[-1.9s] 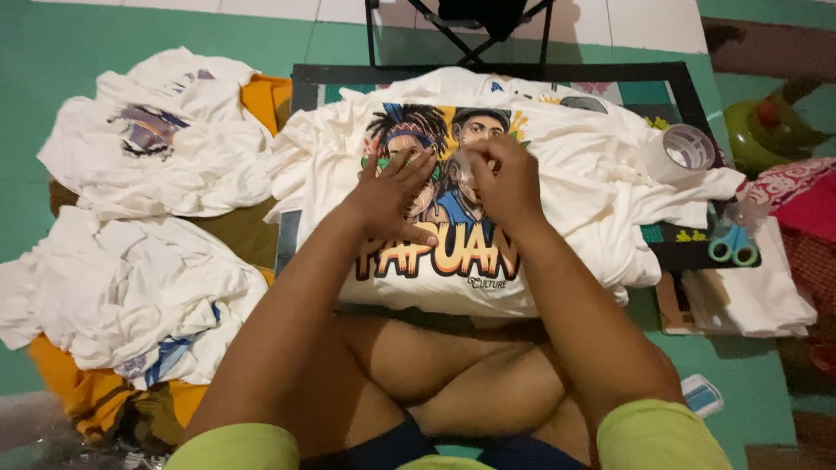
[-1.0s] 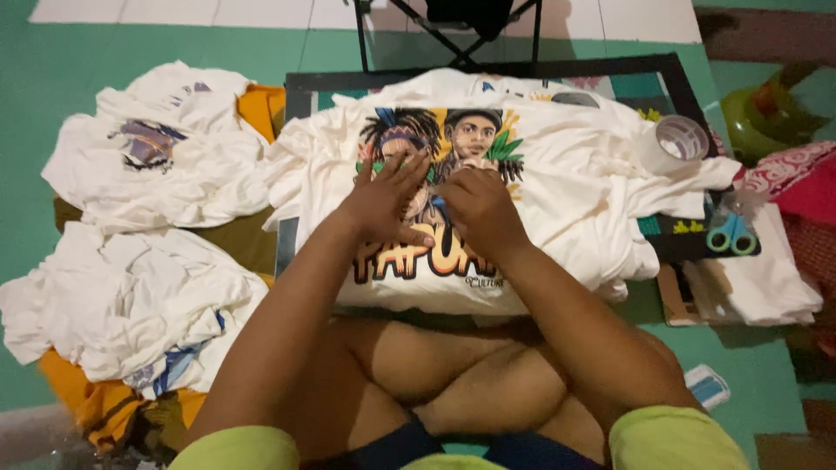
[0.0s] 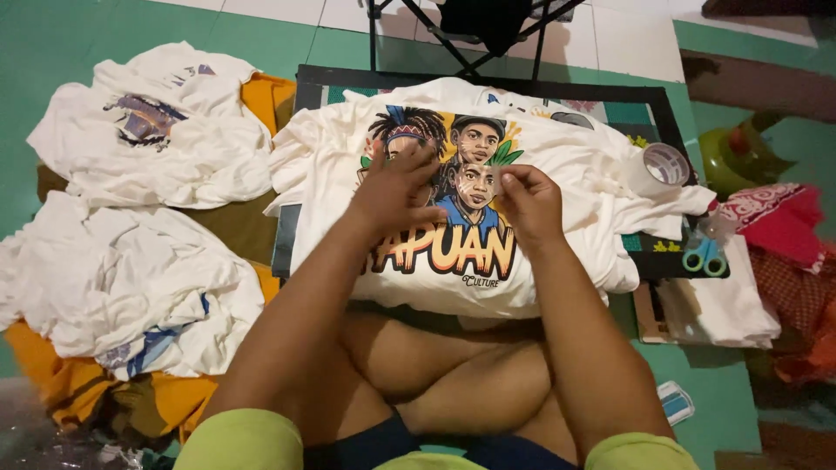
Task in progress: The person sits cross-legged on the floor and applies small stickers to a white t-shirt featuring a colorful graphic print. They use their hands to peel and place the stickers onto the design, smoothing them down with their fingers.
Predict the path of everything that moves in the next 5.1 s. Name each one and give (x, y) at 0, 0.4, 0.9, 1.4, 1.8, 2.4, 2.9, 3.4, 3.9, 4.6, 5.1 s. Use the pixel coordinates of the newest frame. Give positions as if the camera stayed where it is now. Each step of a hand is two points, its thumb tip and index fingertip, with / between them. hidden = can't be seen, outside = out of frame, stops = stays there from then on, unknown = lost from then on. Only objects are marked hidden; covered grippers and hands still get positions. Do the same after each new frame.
small piece of clear tape: (496, 179) (454, 206) (458, 197) (463, 187) (465, 165) (463, 170) (456, 184) (524, 150) (519, 163) (462, 205) (469, 188)
left hand: (452, 216)/(441, 162) (461, 243)/(462, 170) (453, 250)/(461, 169) (457, 248)/(459, 164) (460, 251)/(457, 162) (460, 250)/(452, 161) (459, 250)/(451, 161) (460, 248)/(451, 160) (452, 207)/(468, 179) (467, 257)/(480, 172) (470, 255)/(476, 167)
right hand: (503, 177)/(500, 170) (457, 209)/(449, 207) (449, 228)/(446, 233) (473, 185)/(463, 182) (475, 169)/(466, 172) (469, 166)/(461, 167) (465, 188)/(460, 189) (532, 150)/(536, 142) (524, 162)/(519, 154) (468, 211)/(462, 212) (477, 187)/(470, 192)

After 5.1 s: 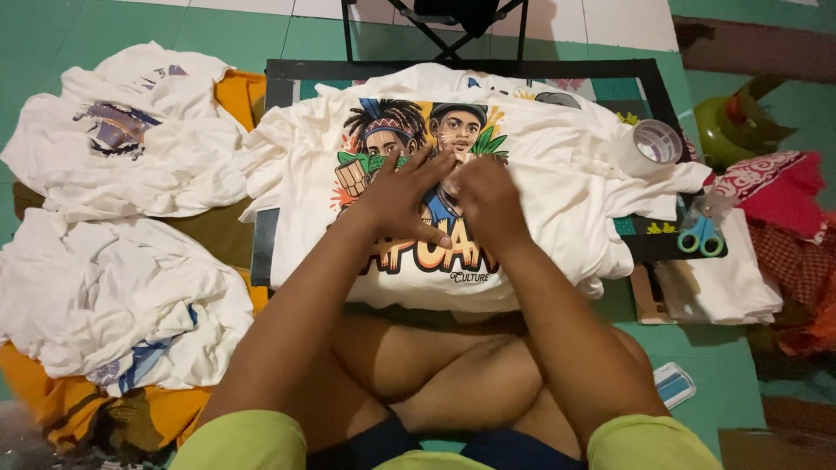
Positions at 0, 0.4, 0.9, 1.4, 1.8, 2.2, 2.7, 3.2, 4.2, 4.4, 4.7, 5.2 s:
small piece of clear tape: (452, 180) (472, 165) (447, 174) (454, 154) (450, 145) (446, 154) (489, 156) (471, 153) (455, 207) (453, 199) (452, 210) (469, 203)
left hand: (456, 251)/(458, 157) (452, 232)/(450, 159) (451, 232)/(448, 152) (453, 232)/(442, 149) (453, 233)/(440, 149) (454, 231)/(441, 148) (473, 205)/(473, 151) (471, 217)/(458, 146) (452, 238)/(464, 157) stops
right hand: (460, 178)/(453, 184) (482, 167)/(472, 157) (456, 172)/(448, 178) (464, 149)/(456, 155) (463, 142)/(452, 142) (452, 162)/(447, 165) (496, 151)/(495, 145) (481, 153)/(471, 153) (462, 213)/(457, 214) (458, 201)/(452, 202) (457, 213)/(447, 215) (475, 206)/(464, 202)

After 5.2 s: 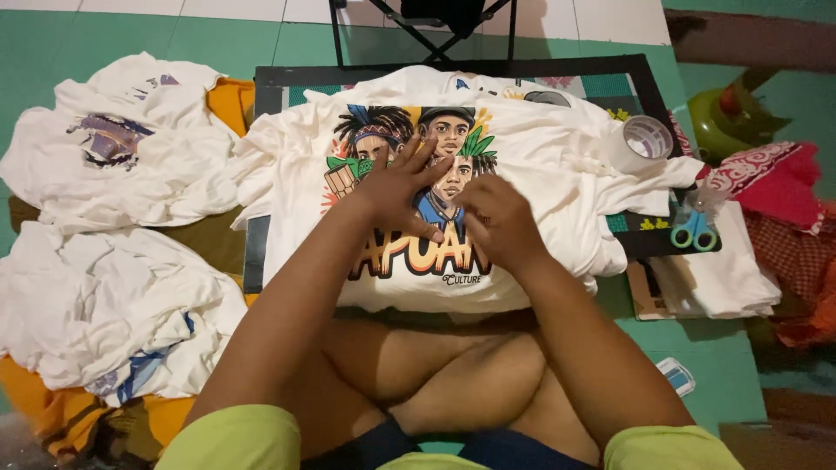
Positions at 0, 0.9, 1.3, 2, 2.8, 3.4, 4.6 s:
small piece of clear tape: (458, 205) (463, 216) (464, 215) (459, 194) (463, 167) (462, 164) (483, 150)
right hand: (465, 207)/(453, 204) (470, 222)/(460, 222) (473, 219)/(464, 218) (465, 196)/(455, 195) (469, 172)/(459, 168) (470, 164)/(460, 166) (490, 156)/(484, 153)

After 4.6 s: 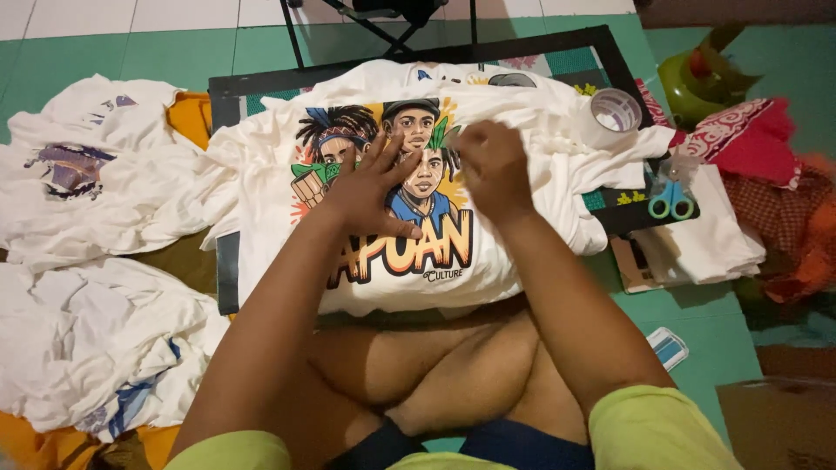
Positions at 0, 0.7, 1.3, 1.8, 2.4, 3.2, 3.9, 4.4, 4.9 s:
small piece of clear tape: (451, 141) (446, 178) (448, 187) (431, 196) (419, 199) (303, 244) (306, 227) (298, 264) (307, 274)
left hand: (428, 239)/(424, 150) (429, 239)/(424, 153) (427, 238)/(423, 150) (425, 241)/(421, 152) (304, 251)/(305, 218) (289, 247)/(298, 210) (309, 311)/(309, 228) (315, 300)/(311, 226) (316, 301)/(311, 225)
right hand: (459, 146)/(452, 144) (449, 180)/(442, 179) (457, 187)/(448, 193) (434, 195)/(431, 184) (428, 197)/(419, 189) (307, 248)/(314, 256) (319, 220)/(305, 224) (305, 265)/(305, 272) (319, 280)/(321, 288)

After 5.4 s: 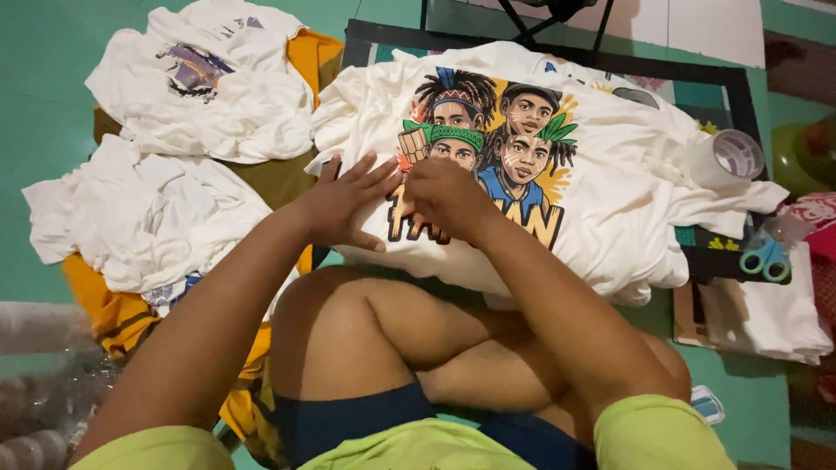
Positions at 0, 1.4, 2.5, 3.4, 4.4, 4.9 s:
small piece of clear tape: (402, 193) (399, 163) (399, 161) (398, 165) (401, 170) (415, 166)
left hand: (390, 249)/(405, 177) (397, 213)/(400, 166) (398, 213)/(395, 173) (400, 217)/(397, 169) (399, 219)/(400, 161) (397, 219)/(400, 162)
right hand: (412, 198)/(408, 205) (415, 167)/(402, 157) (405, 178)/(399, 152) (402, 181)/(400, 174) (407, 183)/(404, 182) (422, 173)/(415, 170)

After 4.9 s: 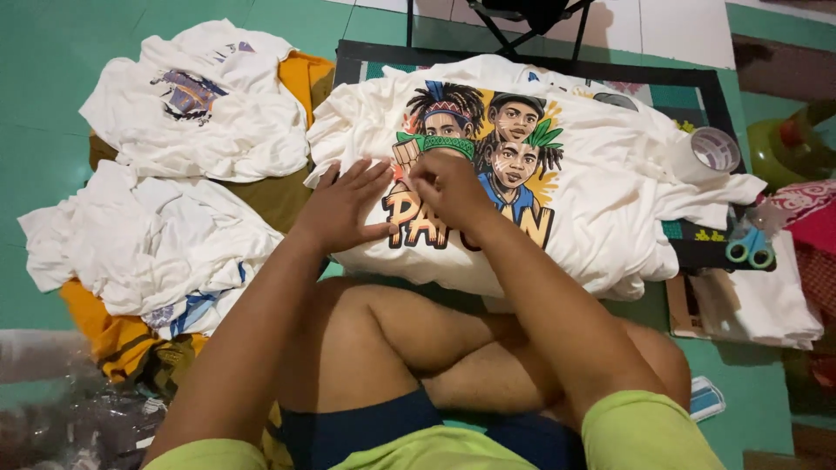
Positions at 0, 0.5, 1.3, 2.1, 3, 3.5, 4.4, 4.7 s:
small piece of clear tape: (409, 176) (399, 173) (401, 182) (423, 173) (444, 168) (468, 173) (458, 179) (457, 181)
left hand: (394, 228)/(394, 173) (396, 230)/(394, 172) (396, 228)/(393, 172) (397, 230)/(393, 172) (396, 230)/(393, 173) (389, 219)/(384, 176) (391, 176)/(392, 172) (404, 178)/(401, 181)
right hand: (416, 182)/(409, 179) (405, 178)/(402, 176) (407, 188)/(405, 189) (428, 182)/(427, 181) (446, 176)/(445, 175) (469, 174)/(464, 163) (462, 175)/(457, 169) (463, 176)/(458, 171)

